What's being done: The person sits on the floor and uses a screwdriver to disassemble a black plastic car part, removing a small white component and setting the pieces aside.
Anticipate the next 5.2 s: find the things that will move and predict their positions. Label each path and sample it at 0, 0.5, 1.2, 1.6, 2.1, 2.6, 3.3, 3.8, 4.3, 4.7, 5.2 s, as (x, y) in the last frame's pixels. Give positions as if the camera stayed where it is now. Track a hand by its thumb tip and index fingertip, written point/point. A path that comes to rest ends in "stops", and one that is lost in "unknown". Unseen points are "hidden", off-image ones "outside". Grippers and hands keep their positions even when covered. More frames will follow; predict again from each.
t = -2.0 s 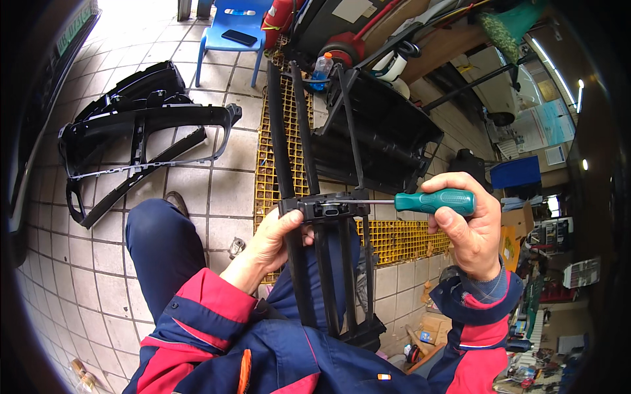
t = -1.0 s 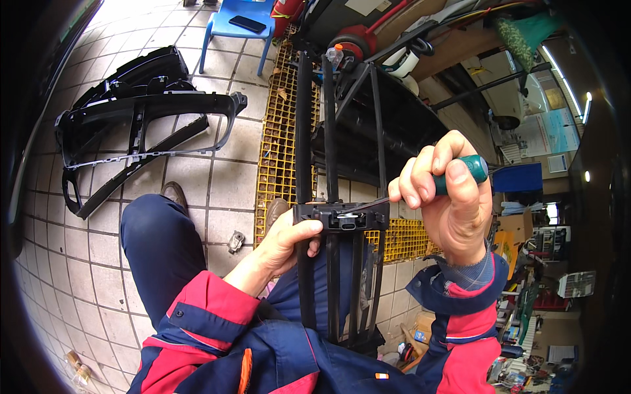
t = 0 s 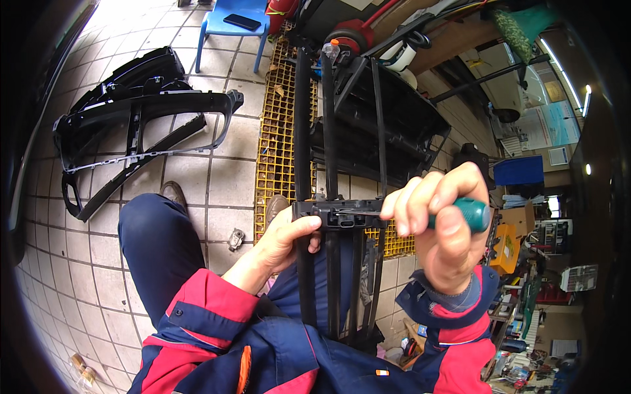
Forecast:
black plastic slatted grille shutter assembly: (339, 214) (341, 215) (343, 218) (344, 219) (341, 217) (343, 217) (350, 228) (350, 240) (345, 222) (343, 216) (343, 216)
green-handled screwdriver: (432, 215) (427, 206) (430, 201) (430, 216) (423, 235) (430, 245) (385, 285) (374, 297) (379, 241) (414, 231) (406, 239)
left hand: (318, 219)/(328, 217) (317, 220)/(328, 217) (319, 224)/(329, 219) (316, 224)/(328, 220) (316, 222)/(325, 221) (313, 225)/(326, 219) (315, 253)/(347, 208) (313, 240)/(351, 217) (309, 199)/(340, 211) (305, 194)/(333, 205) (307, 193)/(335, 206)
right hand: (441, 209)/(438, 203) (464, 186)/(453, 201) (473, 175)/(459, 196) (481, 191)/(465, 210) (478, 228)/(462, 242) (481, 244)/(463, 257) (364, 260)/(363, 246) (359, 270)/(358, 259) (360, 237)/(359, 221) (394, 231)/(408, 215) (379, 242)/(390, 236)

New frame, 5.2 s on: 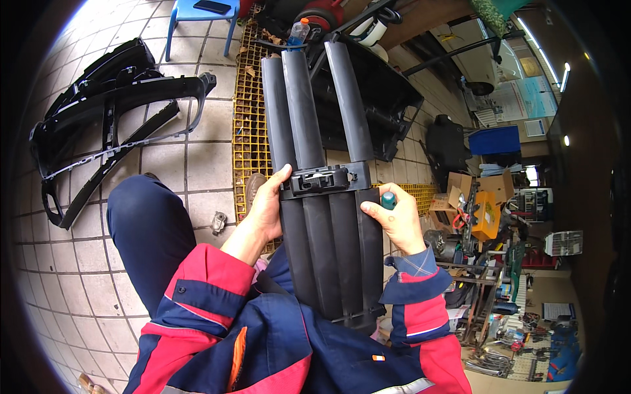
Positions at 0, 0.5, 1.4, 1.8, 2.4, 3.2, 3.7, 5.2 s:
black plastic slatted grille shutter assembly: (324, 181) (333, 179) (336, 182) (337, 184) (330, 191) (324, 190) (327, 190) (331, 53)
green-handled screwdriver: (388, 200) (395, 196) (382, 212) (382, 215) (355, 215) (367, 207) (369, 205) (421, 53)
left hand: (287, 162)/(315, 173) (290, 161)/(322, 170) (304, 173)/(325, 172) (300, 171)/(327, 175) (304, 178)/(330, 176) (299, 172)/(329, 173) (300, 174)/(331, 175) (301, 26)/(334, 25)
right hand: (363, 205)/(372, 198) (386, 201)/(374, 192) (358, 224)/(389, 178) (354, 226)/(387, 181) (343, 204)/(339, 193) (346, 201)/(343, 188) (352, 197)/(352, 184) (379, 46)/outside

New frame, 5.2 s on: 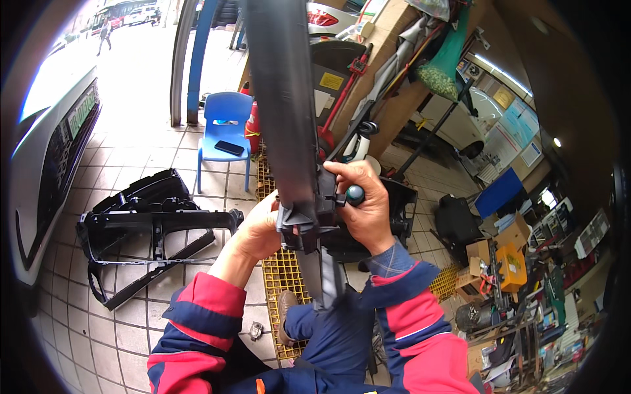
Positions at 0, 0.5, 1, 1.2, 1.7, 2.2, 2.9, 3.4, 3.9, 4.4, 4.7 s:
black plastic slatted grille shutter assembly: (308, 212) (304, 231) (305, 229) (308, 226) (303, 232) (303, 232) (306, 236) (308, 244) (302, 241) (302, 251) (298, 249)
green-handled screwdriver: (353, 195) hidden hidden hidden hidden hidden hidden hidden (329, 238) stops
left hand: (289, 204)/(308, 190) (297, 241)/(278, 216) (297, 238)/(279, 220) (298, 239)/(278, 226) (309, 246)/(303, 237) (308, 245)/(301, 241) (299, 247)/(276, 231) (305, 251)/(275, 206) (297, 242)/(273, 214) (298, 267)/(281, 222) (295, 265)/(280, 224)
right hand: (333, 197)/(328, 166) (326, 232)/(308, 226) (325, 237)/(306, 231) (328, 236)/(311, 231) (324, 237)/(304, 232) (321, 238)/(305, 234) (327, 238)/(309, 233) (323, 238)/(306, 232) (322, 237)/(311, 231) (322, 242)/(312, 234) (321, 243)/(311, 235)

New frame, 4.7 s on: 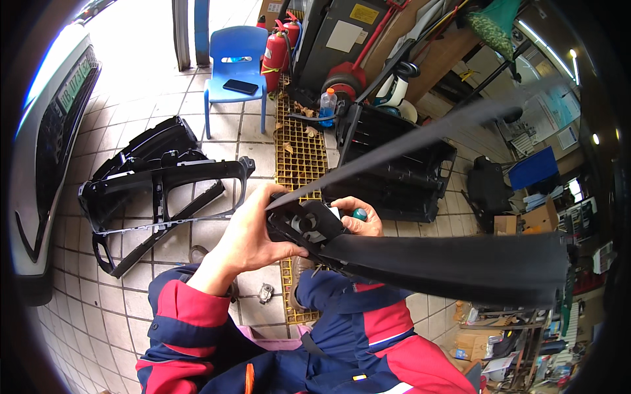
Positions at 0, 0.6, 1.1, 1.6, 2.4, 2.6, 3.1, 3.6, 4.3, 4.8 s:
black plastic slatted grille shutter assembly: (312, 227) (306, 226) (304, 225) (296, 217) (297, 215) (295, 213) (290, 209) (286, 208) stops
green-handled screwdriver: (359, 216) (353, 215) (356, 214) (351, 216) (339, 223) (336, 221) (332, 222) (330, 219) (332, 226) (335, 234)
left hand: (304, 250)/(288, 192) (302, 250)/(283, 194) (301, 252)/(281, 198) (279, 223)/(276, 183) (278, 213)/(274, 172) (276, 210)/(268, 180) (278, 206)/(271, 194) (267, 196)/(272, 197) (269, 194)/(280, 185) (258, 190)/(282, 190)
right hand: (342, 218)/(330, 204) (333, 217)/(327, 206) (338, 216)/(331, 203) (330, 220)/(332, 207) (321, 220)/(326, 208) (318, 218)/(323, 206) (312, 220)/(310, 195) (304, 224)/(306, 192) (304, 229)/(309, 199) (309, 240)/(307, 205)

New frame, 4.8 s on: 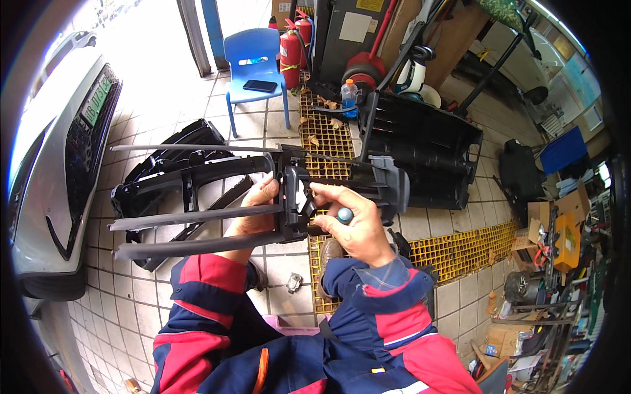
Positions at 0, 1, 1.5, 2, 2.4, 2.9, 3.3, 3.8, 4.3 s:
black plastic slatted grille shutter assembly: (294, 195) (362, 295) (354, 300) (361, 284) (366, 288) (369, 290) (372, 293) (377, 289) (378, 289)
green-handled screwdriver: (344, 215) (422, 292) (383, 304) (392, 283) (403, 298) (409, 292) (413, 303) (435, 299) (422, 290)
left hand: (271, 177)/(295, 177) (356, 266)/(382, 270) (361, 265)/(379, 276) (329, 259)/(359, 268) (354, 282)/(364, 269) (359, 287)/(365, 273) (360, 293)/(365, 273) (350, 286)/(363, 273) (346, 291)/(331, 278)
right hand: (319, 222)/(315, 187) (394, 313)/(399, 269) (365, 310)/(358, 289) (372, 288)/(375, 271) (381, 299)/(380, 282) (387, 296)/(387, 282) (386, 307)/(390, 290) (404, 295)/(415, 277) (399, 297)/(407, 276)

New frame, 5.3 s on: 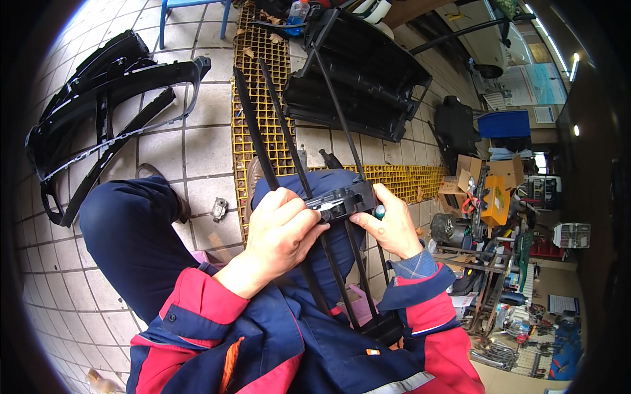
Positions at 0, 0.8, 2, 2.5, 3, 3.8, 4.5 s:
black plastic slatted grille shutter assembly: (330, 206) (330, 206) (329, 210) (328, 213) (333, 211) (333, 215) (336, 219)
green-handled screwdriver: (380, 212) (380, 210) (391, 218) (365, 235) (376, 237) (379, 240) (382, 242)
left hand: (319, 227)/(316, 219) (320, 228)/(315, 221) (305, 201)/(306, 193) (305, 201)/(306, 193) (307, 203)/(306, 201) (304, 200)/(300, 203) (307, 223)/(306, 205)
right hand: (353, 216)/(361, 194) (354, 215)/(359, 191) (348, 228)/(373, 188) (331, 230)/(345, 205) (344, 227)/(353, 211) (331, 231)/(338, 222) (347, 241)/(358, 218)

